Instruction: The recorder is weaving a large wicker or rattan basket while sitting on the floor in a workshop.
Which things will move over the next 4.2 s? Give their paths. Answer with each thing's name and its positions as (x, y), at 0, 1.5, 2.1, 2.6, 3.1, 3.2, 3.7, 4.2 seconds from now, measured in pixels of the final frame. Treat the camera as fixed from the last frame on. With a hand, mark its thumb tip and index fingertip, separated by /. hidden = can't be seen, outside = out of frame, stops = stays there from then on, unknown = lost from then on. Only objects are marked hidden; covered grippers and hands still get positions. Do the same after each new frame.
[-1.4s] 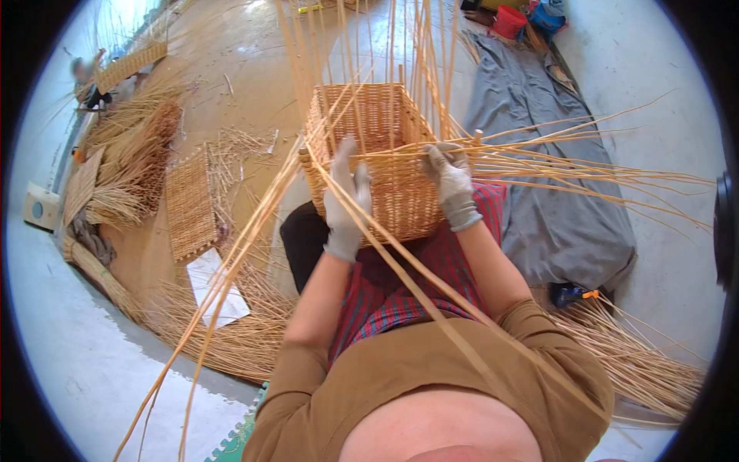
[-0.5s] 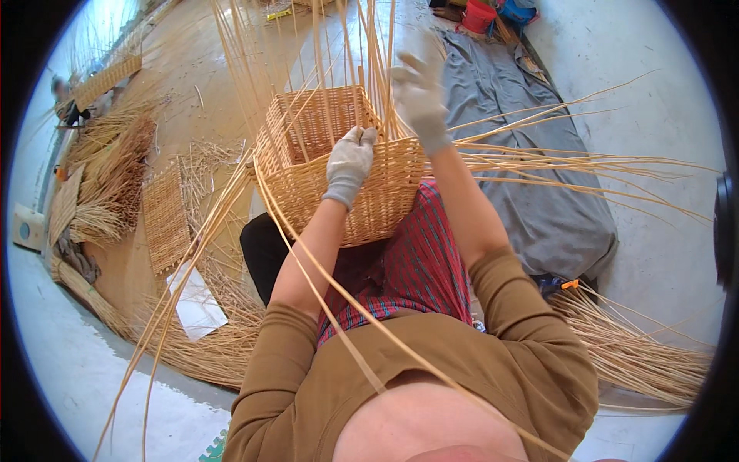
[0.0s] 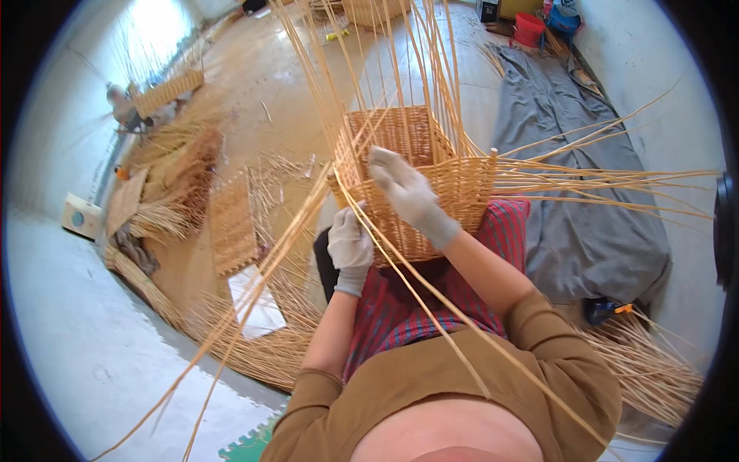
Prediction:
unfinished rectangular wicker basket: (410, 185) (417, 180) (412, 176) (405, 181) (415, 169) (407, 169) (403, 166) (410, 171)
left hand: (371, 218)/(363, 197) (376, 207)/(384, 168) (433, 175)/(448, 148) (451, 180)/(462, 158) (351, 211)/(342, 199) (346, 201)/(338, 187) (373, 195)/(353, 159) (355, 201)/(354, 166)
right hand: (376, 170)/(386, 147) (392, 111)/(385, 87) (505, 149)/(516, 129) (506, 160)/(516, 134) (342, 240)/(334, 227) (338, 242)/(336, 233) (374, 248)/(374, 247) (373, 254)/(374, 253)

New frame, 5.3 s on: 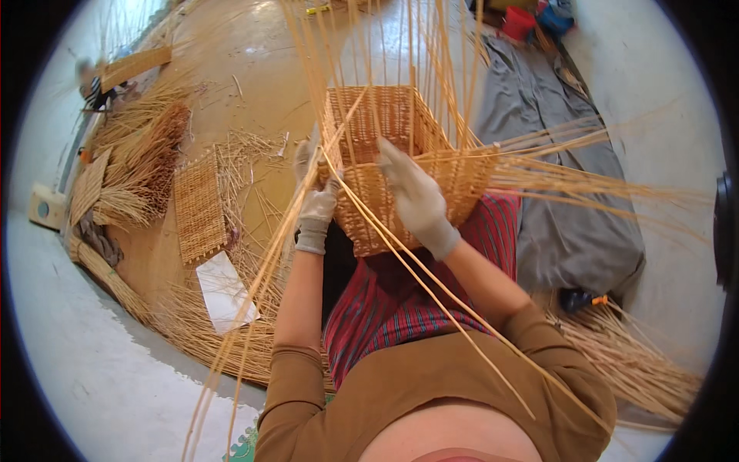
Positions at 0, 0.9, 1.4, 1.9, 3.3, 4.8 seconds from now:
left hand: (336, 171)/(312, 152) (405, 165)/(404, 139) (454, 168)/(468, 140) (414, 207)/(423, 185) (347, 202)/(345, 179) (485, 176)/(483, 144)
right hand: (389, 163)/(380, 144) (470, 149)/(477, 136) (538, 166)/(539, 149) (460, 177)/(471, 154) (416, 160)/(408, 161) (473, 176)/(480, 147)

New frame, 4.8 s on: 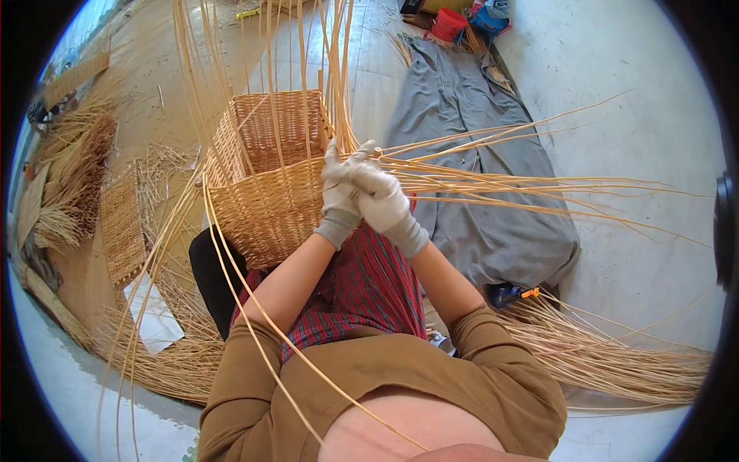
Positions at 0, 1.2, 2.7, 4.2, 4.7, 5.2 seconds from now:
unfinished rectangular wicker basket: (279, 179) (295, 176) (289, 177) (281, 179) (292, 176) (294, 180)
left hand: (375, 175)/(371, 143) (221, 206)/(215, 187) (256, 203)/(238, 182) (303, 189)/(306, 166) (210, 199)/(212, 192) (254, 212)/(250, 168)
right hand: (356, 176)/(362, 145) (214, 264)/(207, 251) (302, 175)/(305, 139) (433, 181)/(428, 167) (226, 269)/(207, 261) (257, 130)/(242, 106)

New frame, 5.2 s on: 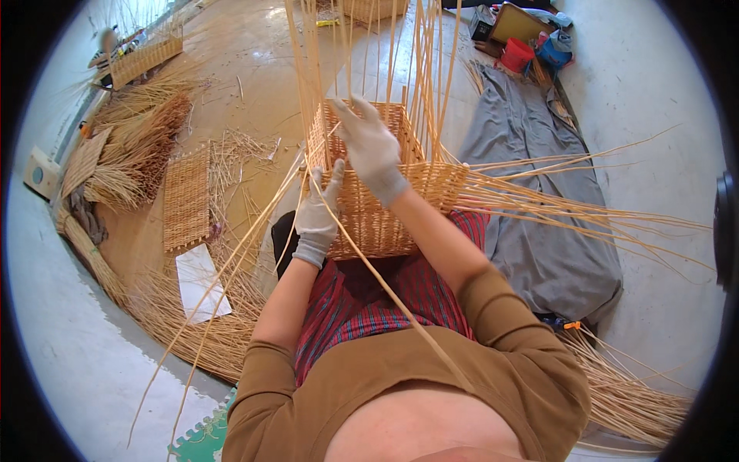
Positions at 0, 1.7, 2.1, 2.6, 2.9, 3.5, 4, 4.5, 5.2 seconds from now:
left hand: (335, 205)/(339, 162) (421, 179)/(432, 160) (298, 182)/(291, 178) (321, 191)/(321, 166) (330, 171)/(323, 165) (351, 185)/(343, 168) (371, 168)/(361, 135) (390, 193)/(404, 166) (312, 191)/(296, 174)
right hand: (355, 128)/(347, 103) (451, 185)/(463, 162) (370, 225)/(364, 215) (351, 230)/(346, 218) (336, 127)/(331, 103) (425, 174)/(425, 169) (443, 157)/(447, 140) (460, 191)/(459, 176) (293, 120)/(308, 103)

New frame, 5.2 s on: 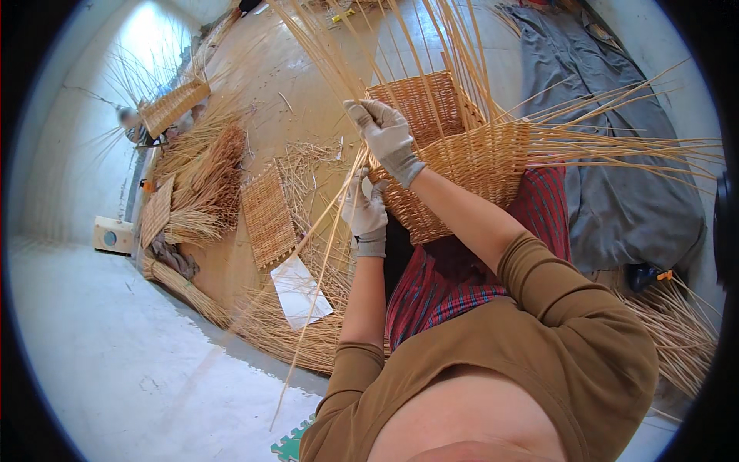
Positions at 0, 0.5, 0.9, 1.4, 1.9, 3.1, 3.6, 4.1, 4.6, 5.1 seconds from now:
left hand: (385, 183)/(365, 170) (369, 185)/(355, 172) (411, 191)/(404, 152) (453, 168)/(449, 131) (496, 149)/(508, 119) (367, 169)/(371, 154) (386, 173)/(389, 163) (387, 161)/(378, 157) (426, 137)/(420, 146) (471, 158)/(481, 121)
right hand: (345, 121)/(355, 99) (390, 133)/(388, 142) (419, 118)/(413, 100) (470, 93)/(442, 64) (554, 101)/(573, 78) (344, 212)/(352, 199) (415, 198)/(411, 196) (438, 129)/(443, 106) (456, 98)/(464, 62) (504, 93)/(508, 64)

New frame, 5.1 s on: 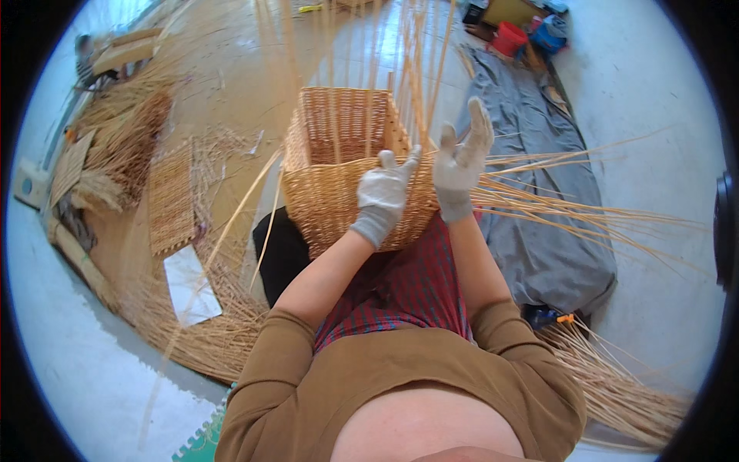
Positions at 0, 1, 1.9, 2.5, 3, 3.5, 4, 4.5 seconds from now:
unfinished rectangular wicker basket: (356, 171) (360, 168) (362, 170) (355, 172) (356, 172) (353, 173) (345, 167) (336, 172)
left hand: (385, 184)/(405, 149) (301, 179)/(279, 170) (272, 166)/(272, 158) (303, 182)/(296, 164) (317, 187)/(329, 153) (374, 181)/(390, 151) (301, 170)/(296, 152) (314, 171)/(309, 167)
right hand: (440, 129)/(454, 104) (321, 231)/(311, 221) (253, 185)/(237, 167) (362, 169)/(357, 166) (388, 139)/(392, 116) (440, 176)/(455, 150) (286, 205)/(265, 197) (355, 154)/(352, 152)

